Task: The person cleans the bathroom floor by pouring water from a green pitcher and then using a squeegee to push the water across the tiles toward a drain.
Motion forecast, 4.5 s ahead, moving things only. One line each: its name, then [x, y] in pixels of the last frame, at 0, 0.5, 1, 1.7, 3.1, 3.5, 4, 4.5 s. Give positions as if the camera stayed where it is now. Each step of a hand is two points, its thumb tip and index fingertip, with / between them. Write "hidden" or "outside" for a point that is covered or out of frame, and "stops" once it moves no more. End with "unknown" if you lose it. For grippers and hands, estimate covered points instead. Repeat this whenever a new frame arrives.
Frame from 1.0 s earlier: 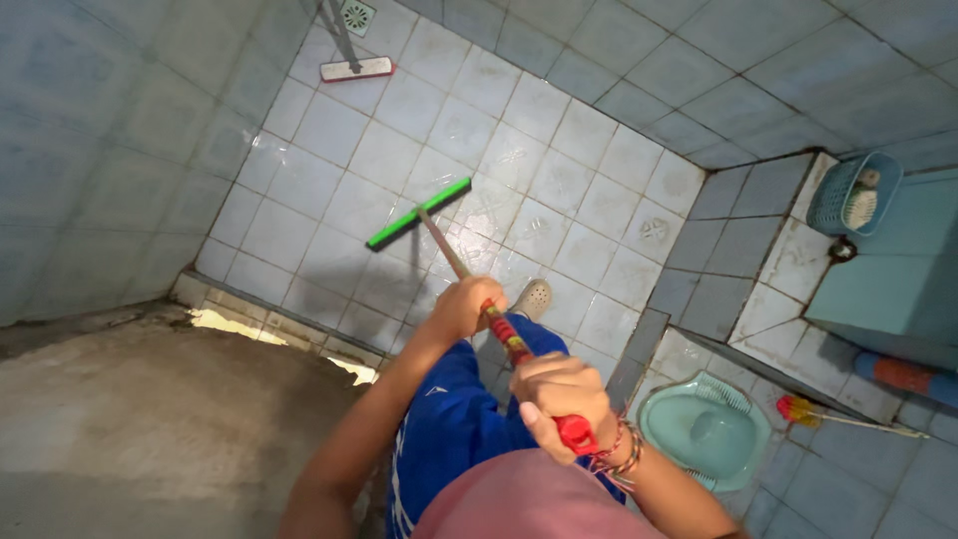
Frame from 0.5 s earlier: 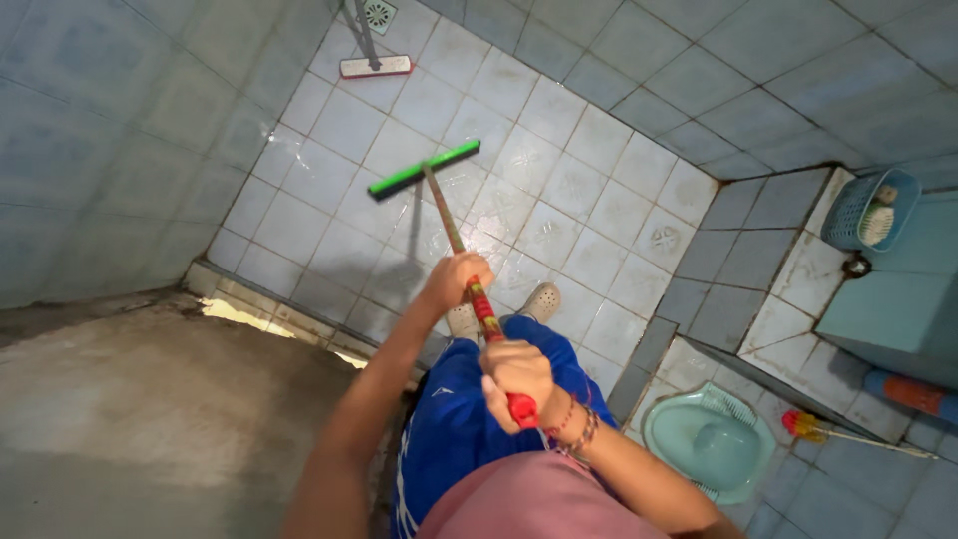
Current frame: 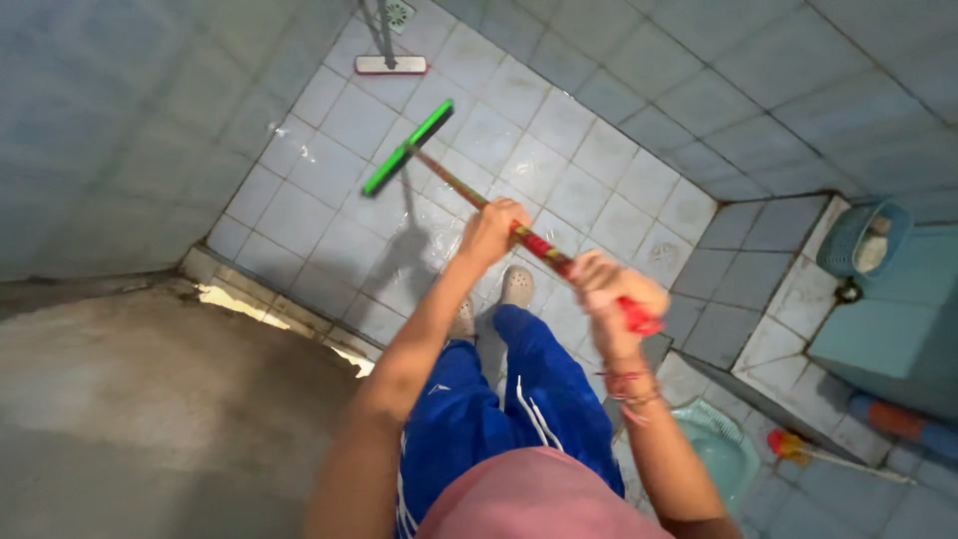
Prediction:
green squeegee with red handle: [470, 196] [386, 227] [403, 157] [351, 132] [269, 118] [281, 91] [342, 10] [292, 75]
left hand: [520, 227]/[520, 227] [454, 210]/[442, 206] [474, 129]/[463, 125] [411, 108]/[401, 105] [349, 104]/[342, 105] [366, 83]/[362, 85] [439, 11]/[436, 16] [379, 74]/[376, 76]
right hand: [597, 296]/[600, 309] [535, 148]/[564, 167] outside/[557, 5] outside outside outside outside outside

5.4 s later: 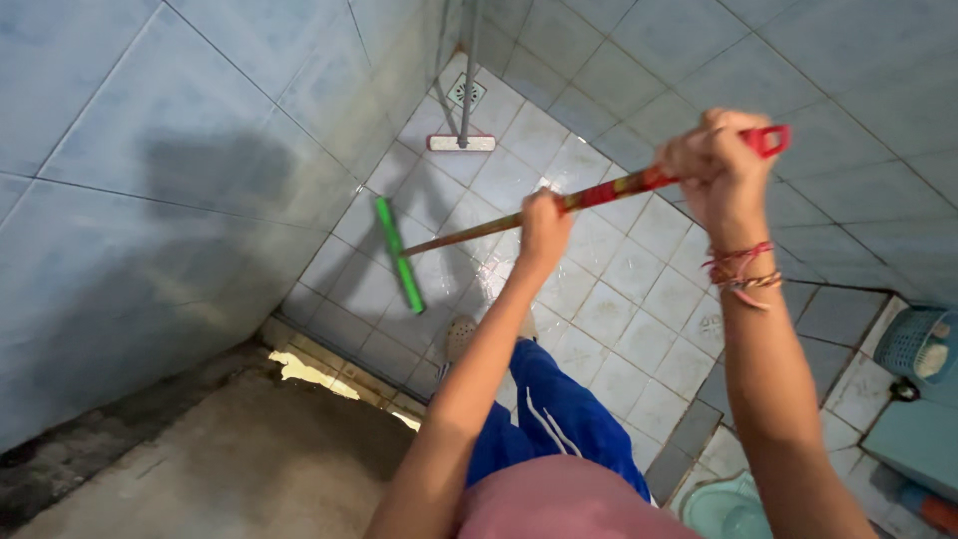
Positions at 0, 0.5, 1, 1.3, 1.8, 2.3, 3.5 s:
green squeegee with red handle: [501, 225] [451, 260] [529, 234] [499, 263] [469, 299] [592, 307] [575, 331]
left hand: [565, 202]/[562, 204] [503, 241]/[498, 242] [585, 223]/[580, 219] [554, 251]/[551, 249] [515, 287]/[510, 289] [634, 309]/[620, 313] [590, 358]/[582, 358]
right hand: [707, 137]/[730, 161] [595, 207]/[616, 224] [697, 192]/[722, 224] [680, 234]/[700, 261] [618, 290]/[634, 310] [786, 356]/[780, 390] [699, 462]/[694, 482]

